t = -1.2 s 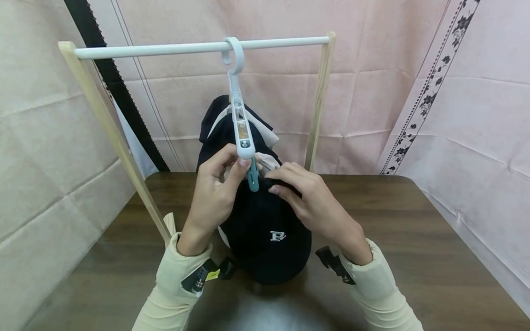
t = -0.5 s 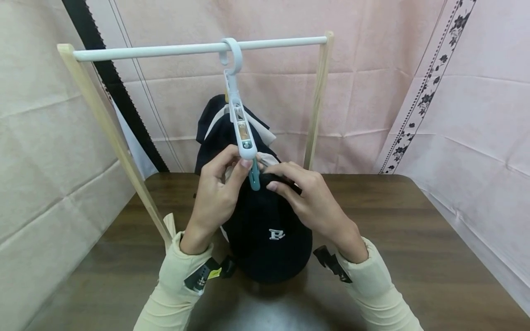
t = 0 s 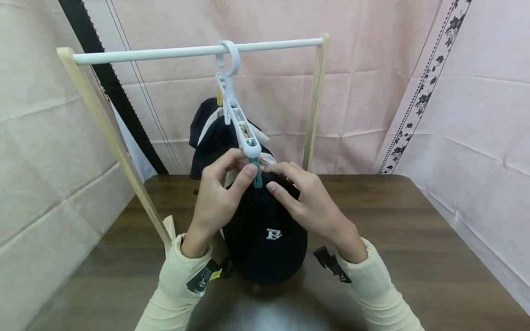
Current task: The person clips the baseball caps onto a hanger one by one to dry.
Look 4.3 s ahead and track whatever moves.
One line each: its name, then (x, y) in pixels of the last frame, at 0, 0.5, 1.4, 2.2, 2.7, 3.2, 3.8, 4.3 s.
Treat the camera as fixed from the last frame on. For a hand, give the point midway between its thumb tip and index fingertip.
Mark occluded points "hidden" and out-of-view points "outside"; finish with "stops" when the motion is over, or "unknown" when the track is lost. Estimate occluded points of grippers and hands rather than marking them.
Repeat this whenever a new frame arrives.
light blue clip hanger: (235, 112) (232, 113) (223, 105) (229, 102) stops
black baseball cap with white logo: (265, 229) (256, 227) (214, 228) (198, 212) (190, 202) (181, 195) stops
left hand: (255, 163) (247, 163) (183, 143) (149, 141) (140, 141) (141, 138) (122, 140) (116, 153)
right hand: (264, 180) (266, 181) (284, 171) (314, 160) (316, 160) (312, 160) (310, 152) (305, 160)

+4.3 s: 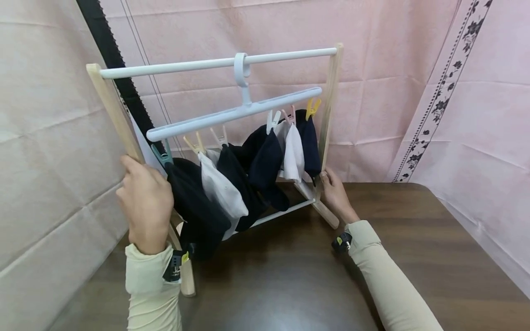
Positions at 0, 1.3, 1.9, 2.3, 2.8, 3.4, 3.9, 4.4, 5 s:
wooden drying rack with white rails: (221, 63) (278, 58) (293, 56) (299, 55) (298, 54) (302, 53) stops
light blue clip hanger: (243, 111) (291, 106) (301, 103) (305, 101) (302, 98) stops
black baseball cap with white logo: (197, 207) (242, 198) (255, 192) (257, 191) (248, 182) (247, 176) stops
left hand: (136, 162) (201, 154) (218, 168) (227, 186) (223, 191) (227, 199) (229, 226) stops
right hand: (318, 167) (354, 175) (364, 176) (370, 176) (367, 182) (366, 228) (373, 232) stops

